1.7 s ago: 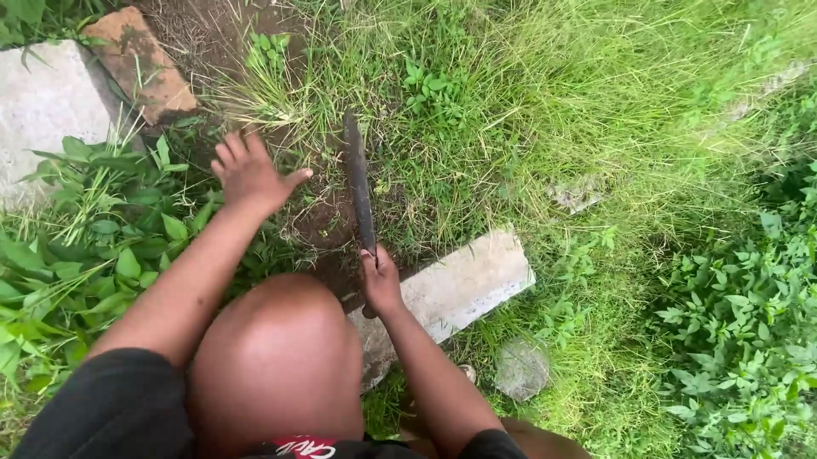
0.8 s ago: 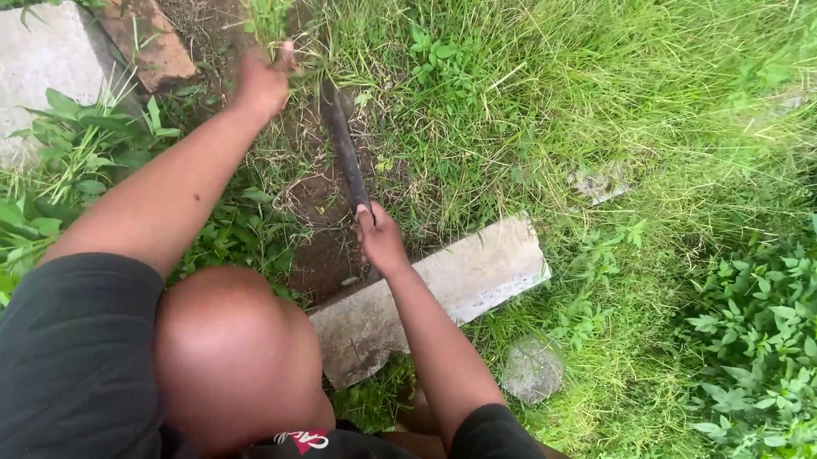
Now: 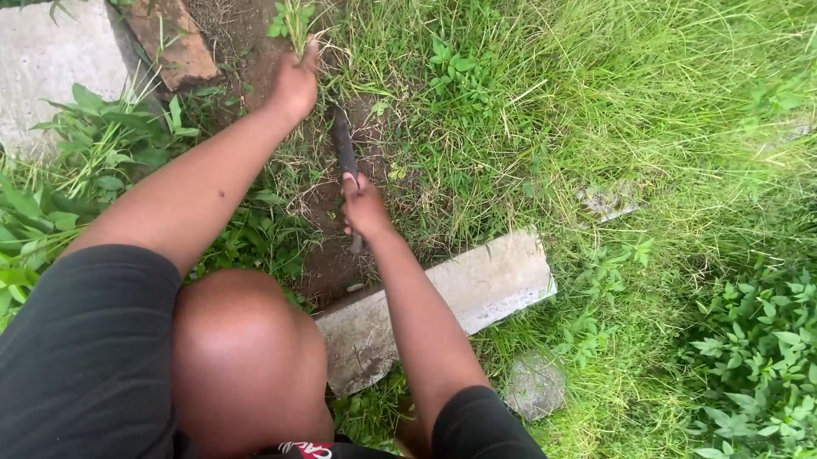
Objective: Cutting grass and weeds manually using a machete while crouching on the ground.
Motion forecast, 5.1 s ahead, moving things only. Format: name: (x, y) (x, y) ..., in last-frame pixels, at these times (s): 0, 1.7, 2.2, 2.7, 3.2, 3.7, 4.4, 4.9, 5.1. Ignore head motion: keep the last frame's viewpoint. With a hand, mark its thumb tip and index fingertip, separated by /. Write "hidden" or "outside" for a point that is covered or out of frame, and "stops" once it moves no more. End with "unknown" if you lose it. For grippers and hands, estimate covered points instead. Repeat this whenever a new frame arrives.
machete: (346, 159) (375, 212) (383, 209) (381, 190) (380, 171) (370, 163) (350, 119) (305, 125) (342, 175)
bunch of grass: (297, 28) (105, 145) (99, 151) (99, 151) (99, 151) (99, 151) hidden hidden hidden
bunch of grass: hidden (349, 63) (349, 63) (363, 44) (339, 34) (360, 44) (365, 59) (362, 55) (341, 53)
left hand: (314, 42)/(307, 64) (110, 193)/(71, 182) (326, 165)/(298, 102) (367, 71)/(369, 50) (366, 25)/(347, 51) (372, 51)/(365, 38) (371, 70)/(374, 65) (366, 64)/(365, 61) (353, 57)/(353, 52)
right hand: (346, 182)/(338, 187) (380, 255)/(377, 267) (379, 250)/(372, 258) (380, 229)/(371, 238) (378, 212)/(370, 221) (372, 205)/(365, 217) (350, 128)/(339, 139) (305, 136)/(297, 144) (352, 226)/(344, 243)

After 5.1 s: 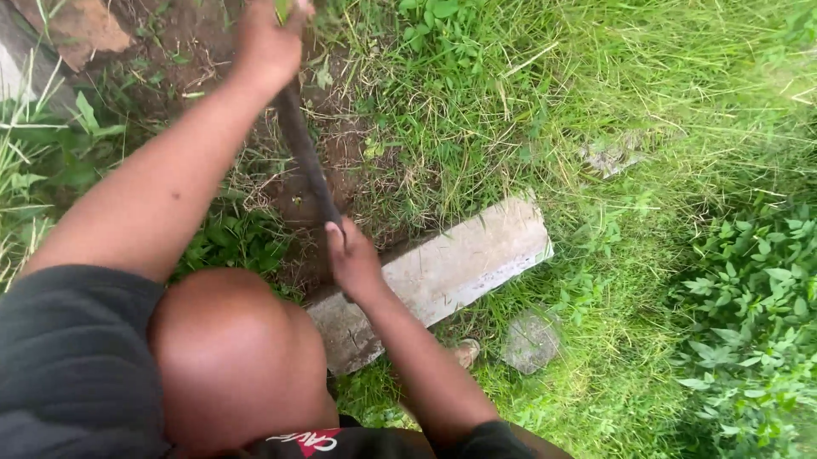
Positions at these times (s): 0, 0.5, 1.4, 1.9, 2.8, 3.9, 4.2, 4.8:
machete: (310, 166) (378, 202) (519, 233) (527, 259) (495, 163) (487, 143) (468, 143) (443, 124)
bunch of grass: (286, 10) (71, 125) hidden hidden hidden hidden hidden hidden
bunch of grass and weeds: hidden hidden hidden hidden (475, 64) outside outside (451, 34)
left hand: (302, 14)/(302, 5) (110, 163)/(54, 152) (333, 202)/(314, 170) (378, 235)/(350, 203) (450, 186)/(451, 167) (397, 54)/(378, 48) (391, 51)/(365, 49) (431, 95)/(408, 99)
right hand: (330, 223)/(324, 242) (394, 257)/(385, 270) (513, 292)/(512, 300) (508, 290)/(511, 292) (467, 205)/(465, 192) (479, 185)/(463, 179) (463, 190)/(448, 186) (436, 154)/(411, 173)

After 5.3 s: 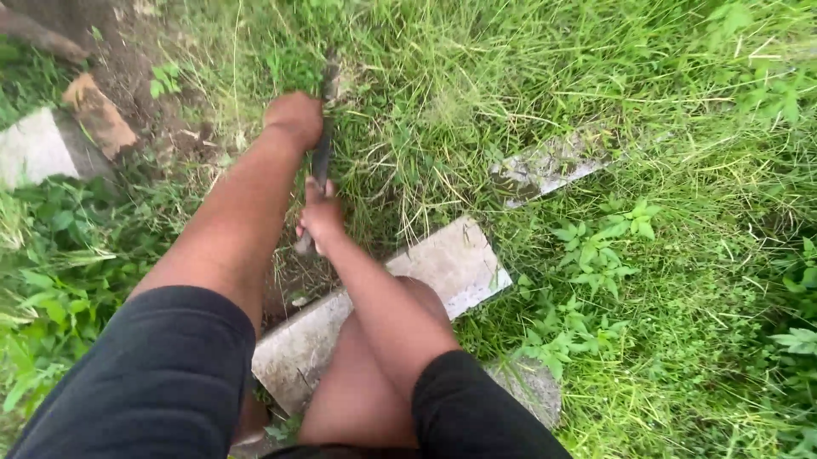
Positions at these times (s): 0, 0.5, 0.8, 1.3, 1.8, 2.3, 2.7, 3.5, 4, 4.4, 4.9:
machete: (320, 159) (271, 167) (357, 101) (361, 98) (360, 118) (314, 177) (288, 191) (343, 127) (311, 143) (297, 148) (279, 151)
bunch of grass and weeds: (291, 79) (253, 86) (230, 105) (55, 223) hidden hidden hidden hidden hidden hidden hidden
bunch of grass and weeds: hidden hidden hidden hidden (268, 96) (271, 83) (256, 92) (79, 238) hidden hidden hidden
bunch of grass and weeds: hidden hidden hidden hidden hidden hidden hidden (241, 74) (241, 74) (234, 78) (240, 92)
left hand: (310, 122)/(302, 133) (262, 135)/(256, 148) (245, 124)/(239, 136) (87, 254)/(39, 243) (341, 172)/(317, 114) (292, 126)/(274, 137) (274, 144)/(268, 156) (147, 269)/(71, 252) (268, 135)/(237, 75) (265, 119)/(255, 138) (266, 133)/(259, 139)
right hand: (310, 179)/(320, 185) (279, 198)/(285, 199) (349, 158)/(352, 152) (353, 163)/(348, 161) (359, 172)/(360, 165) (306, 211)/(308, 212) (282, 215)/(278, 226) (335, 170)/(326, 172) (320, 188)/(319, 180) (312, 194)/(306, 192) (280, 175)/(280, 181)

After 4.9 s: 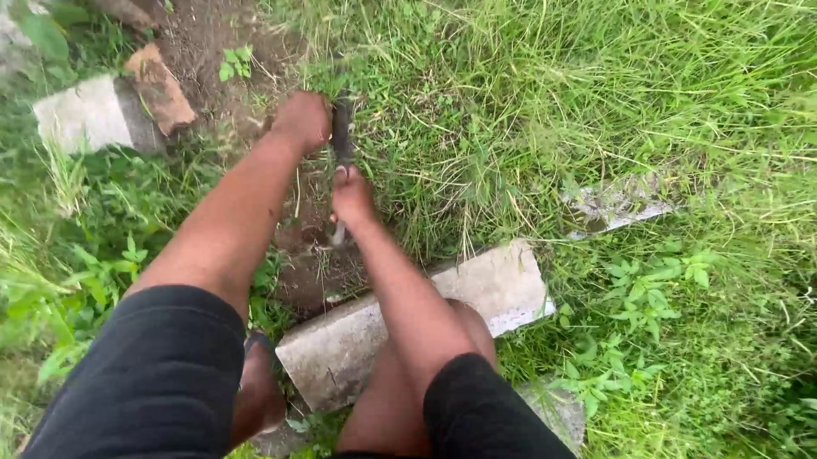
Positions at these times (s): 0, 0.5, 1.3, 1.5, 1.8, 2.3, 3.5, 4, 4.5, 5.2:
machete: (342, 147) (303, 189) (444, 217) (513, 245) (572, 272) (530, 239) hidden (325, 176) (397, 165) (561, 282)
bunch of grass and weeds: (310, 79) (268, 103) hidden hidden hidden hidden hidden hidden hidden hidden
bunch of long grass: hidden hidden hidden (493, 141) (549, 147) (495, 87) (499, 90) (187, 33) hidden hidden
left hand: (327, 123)/(317, 128) (301, 122)/(290, 141) (395, 242)/(379, 189) (478, 231)/(462, 140) (532, 197)/(538, 110) (499, 114)/(502, 146) (507, 103)/(507, 138) (175, 89)/(185, 46) (199, 107)/(165, 71) (527, 189)/(493, 144)
right hand: (341, 172)/(337, 177) (311, 213)/(310, 216) (424, 277)/(417, 278) (481, 306)/(476, 306) (534, 308)/(529, 297) (513, 266)/(501, 264) (376, 196)/(382, 183) (334, 220)/(337, 201) (404, 216)/(401, 200) (537, 326)/(524, 321)

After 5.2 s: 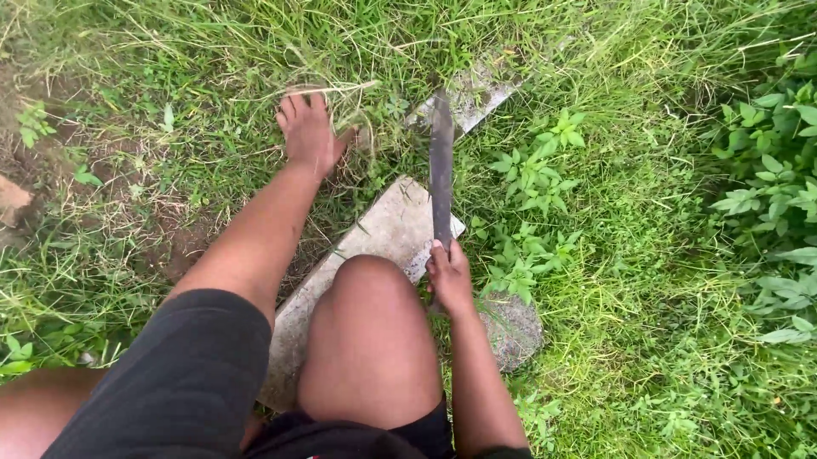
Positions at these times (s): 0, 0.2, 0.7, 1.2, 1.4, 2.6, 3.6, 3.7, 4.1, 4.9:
machete: (440, 198) (407, 189) (388, 192) (377, 197) (332, 167) (260, 217) (299, 213) (270, 210) (210, 194) outside
bunch of grass: (319, 102) (332, 90) (326, 102) (320, 109) (328, 106) (244, 90) hidden hidden hidden hidden
left hand: (369, 127)/(320, 100) (326, 121)/(323, 87) (318, 121)/(322, 122) (316, 126)/(325, 121) (320, 129)/(328, 124) (238, 120)/(248, 119) (55, 236)/(6, 190) (85, 218)/(77, 191) (118, 209)/(111, 187) outside
right hand: (436, 247)/(426, 248) (412, 225)/(402, 229) (404, 210)/(396, 223) (384, 207)/(383, 222) (331, 173)/(326, 175) (291, 226)/(305, 240) (332, 262)/(335, 273) (294, 259)/(293, 253) (213, 240)/(218, 233) outside

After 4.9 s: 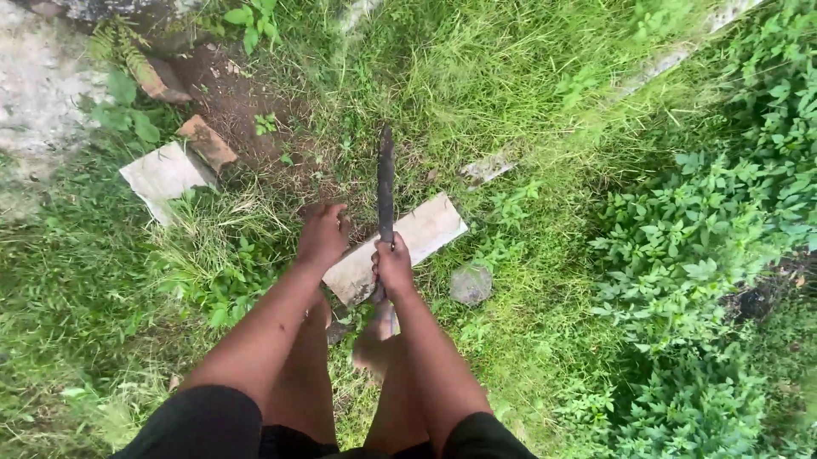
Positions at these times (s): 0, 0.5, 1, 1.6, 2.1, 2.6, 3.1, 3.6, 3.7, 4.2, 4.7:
machete: (386, 213) (401, 200) (442, 183) (413, 122) (381, 81) (354, 106) (337, 109) (317, 118) (313, 140) (341, 123) (402, 100)
bunch of grass and weeds: hidden hidden hidden (327, 89) (307, 65) (289, 69) (297, 67) (307, 64) (288, 61) (207, 185) hidden
left hand: (345, 222)/(345, 210) (368, 206)/(368, 200) (387, 181)/(384, 181) (364, 138)/(370, 129) (307, 106)/(323, 70) (305, 101)/(302, 105) (323, 96)/(318, 108) (328, 85)/(323, 96) (310, 77)/(308, 91) (233, 190)/(194, 184) (341, 110)/(371, 106)
right hand: (379, 244)/(378, 243) (400, 235)/(398, 233) (448, 210)/(445, 210) (421, 143)/(416, 149) (391, 100)/(388, 105) (362, 126)/(365, 137) (339, 124)/(339, 132) (320, 129)/(322, 136) (325, 156)/(327, 169) (364, 144)/(363, 151) (402, 124)/(397, 127)

